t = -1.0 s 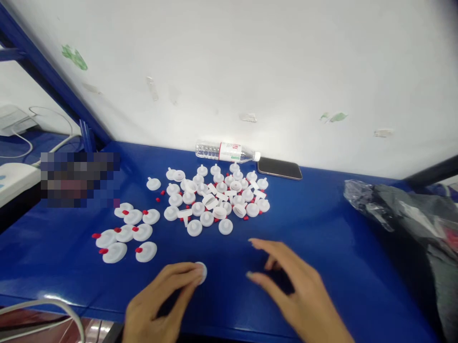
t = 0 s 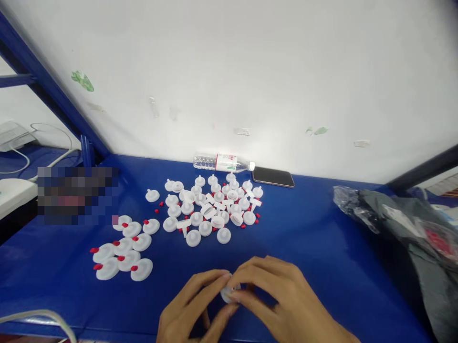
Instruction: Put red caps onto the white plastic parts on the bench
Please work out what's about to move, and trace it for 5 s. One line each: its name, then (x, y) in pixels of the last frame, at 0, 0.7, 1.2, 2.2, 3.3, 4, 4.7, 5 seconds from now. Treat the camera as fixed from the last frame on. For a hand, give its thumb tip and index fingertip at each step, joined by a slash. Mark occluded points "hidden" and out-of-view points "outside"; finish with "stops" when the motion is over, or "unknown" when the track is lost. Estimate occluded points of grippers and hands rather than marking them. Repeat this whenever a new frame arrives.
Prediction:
white plastic nozzle lid: (228, 293) (209, 269) (209, 273) (210, 269) (161, 253) stops
white plastic nozzle lid: (249, 218) (249, 218) (249, 218) (249, 218) (261, 224) (215, 267) (220, 270) (220, 271)
small red cap: hidden (243, 240) (215, 268) (211, 268) (156, 251) stops
small red cap: hidden hidden hidden hidden hidden (259, 211) (232, 252) (230, 258)
left hand: (228, 304)/(233, 279) (214, 276)/(210, 260) (213, 282)/(211, 263) (205, 278)/(208, 280) (194, 275)/(183, 251) (223, 268)/(217, 256) (229, 273)/(224, 257) (229, 275)/(225, 255)
right hand: (232, 289)/(228, 288) (247, 238)/(244, 241) (220, 268)/(214, 274) (247, 241)/(239, 239) (260, 226)/(268, 233) (260, 214)/(256, 211) (230, 253)/(229, 252) (226, 262)/(217, 263)

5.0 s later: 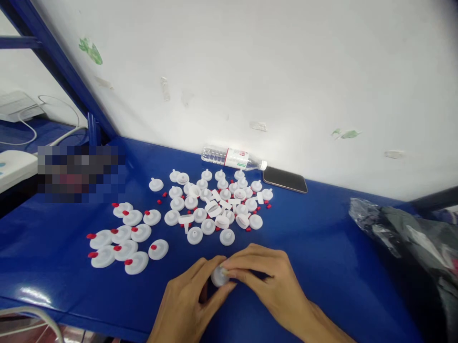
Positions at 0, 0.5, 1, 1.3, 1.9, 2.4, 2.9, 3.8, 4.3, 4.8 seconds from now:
white plastic nozzle lid: (220, 275) (219, 275) (205, 269) (158, 252) (128, 250) (106, 248) stops
white plastic nozzle lid: (255, 221) (255, 221) (255, 221) (255, 221) (255, 221) (261, 221) (245, 261) hidden hidden (150, 244)
small red cap: (232, 263) (226, 272) hidden hidden hidden (94, 246) stops
small red cap: hidden hidden hidden hidden hidden (183, 224) (220, 256) hidden hidden (144, 242)
left hand: (229, 282)/(226, 258) (227, 284)/(225, 246) (202, 278)/(209, 271) (151, 258)/(154, 248) (147, 243)/(147, 233) (182, 228)/(182, 219) (218, 259)/(221, 255) unknown
right hand: (229, 270)/(219, 270) (227, 278)/(219, 266) (231, 277)/(230, 256) (266, 232)/(259, 228) (261, 222)/(255, 215) (266, 224)/(266, 223) (234, 275)/(237, 245) (271, 222)/(263, 213) (282, 210)/(269, 190) (284, 222)/(270, 199)

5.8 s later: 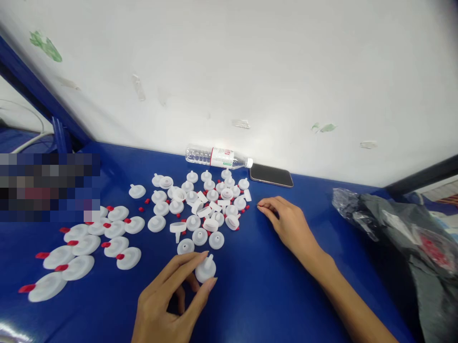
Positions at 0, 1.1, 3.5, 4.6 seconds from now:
white plastic nozzle lid: (206, 270) (211, 268) (163, 259) (163, 259)
white plastic nozzle lid: (248, 195) (248, 195) (256, 211) (252, 231)
small red cap: (259, 206) (231, 259) (160, 259) (160, 259)
left hand: (210, 279)/(211, 256) (214, 279)/(216, 256) (194, 278)/(193, 259) (230, 255)/(229, 251)
right hand: (262, 207)/(258, 208) (223, 266)/(220, 261) (264, 216)/(255, 210) (261, 231)/(248, 230)

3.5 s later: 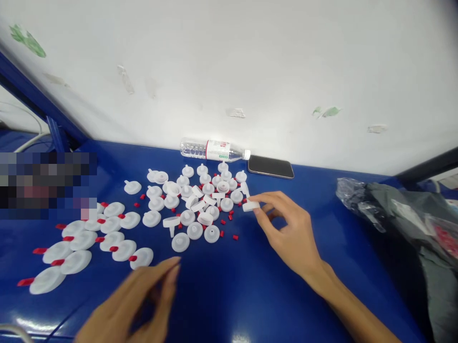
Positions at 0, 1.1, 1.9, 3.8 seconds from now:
white plastic nozzle lid: (250, 204) (247, 224) (234, 261) (144, 264)
white plastic nozzle lid: (237, 195) (237, 195) (237, 195) (233, 218)
small red cap: hidden (225, 243) (212, 246) (136, 265)
left hand: (185, 272)/(185, 253) (221, 249)/(221, 245) (211, 245)/(210, 243) (167, 284)/(171, 268)
right hand: (258, 209)/(248, 203) (255, 225)/(240, 224) (245, 256)/(227, 264) (238, 221)/(234, 213)

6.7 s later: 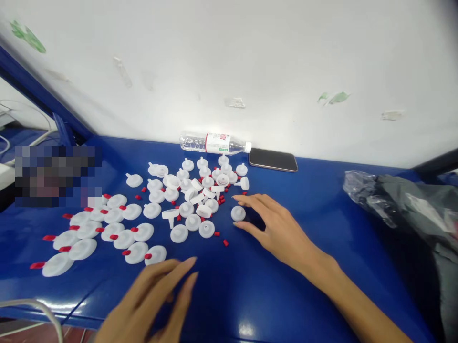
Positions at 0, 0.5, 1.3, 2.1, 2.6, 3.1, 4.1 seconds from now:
white plastic nozzle lid: (238, 213) (238, 222) (238, 236) (225, 262) (183, 253) (148, 245) (148, 245)
white plastic nozzle lid: (244, 183) (244, 183) (244, 183) (244, 183) (244, 183) (249, 187) (222, 237)
small red cap: (226, 243) (223, 242) (220, 242) hidden hidden (140, 245) (140, 245)
small red cap: (217, 233) (217, 233) (217, 233) (217, 233) (217, 233) (217, 233) (200, 242)
left hand: (201, 277)/(204, 254) (217, 250)/(223, 241) (215, 249)/(219, 239) (214, 263)/(223, 259) unknown
right hand: (238, 222)/(233, 203) (238, 229)/(228, 217) (242, 244)/(225, 228) (225, 278)/(219, 245) (250, 205)/(240, 182) (257, 196)/(246, 181) (224, 247)/(226, 229)

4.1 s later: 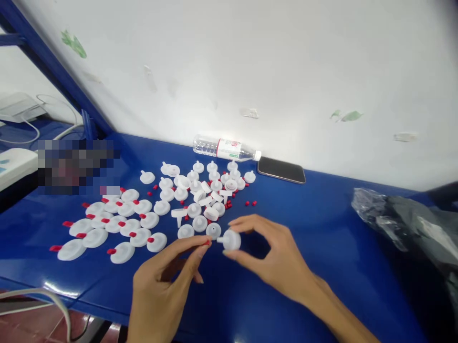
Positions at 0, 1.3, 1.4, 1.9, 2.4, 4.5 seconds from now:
white plastic nozzle lid: (230, 240) (166, 249) (156, 246) (153, 233) stops
white plastic nozzle lid: (213, 231) (213, 231) (213, 231) (213, 241) (232, 237) hidden
small red cap: (209, 242) hidden hidden hidden (147, 231) (147, 231)
left hand: (208, 248)/(211, 240) (159, 259)/(161, 246) (150, 253)/(151, 240) (177, 247)/(183, 236) (206, 229)/(210, 219) unknown
right hand: (231, 250)/(235, 233) (256, 214)/(248, 208) (258, 211)/(248, 204) (221, 252)/(211, 238) (234, 245)/(230, 235) (254, 213)/(247, 200)

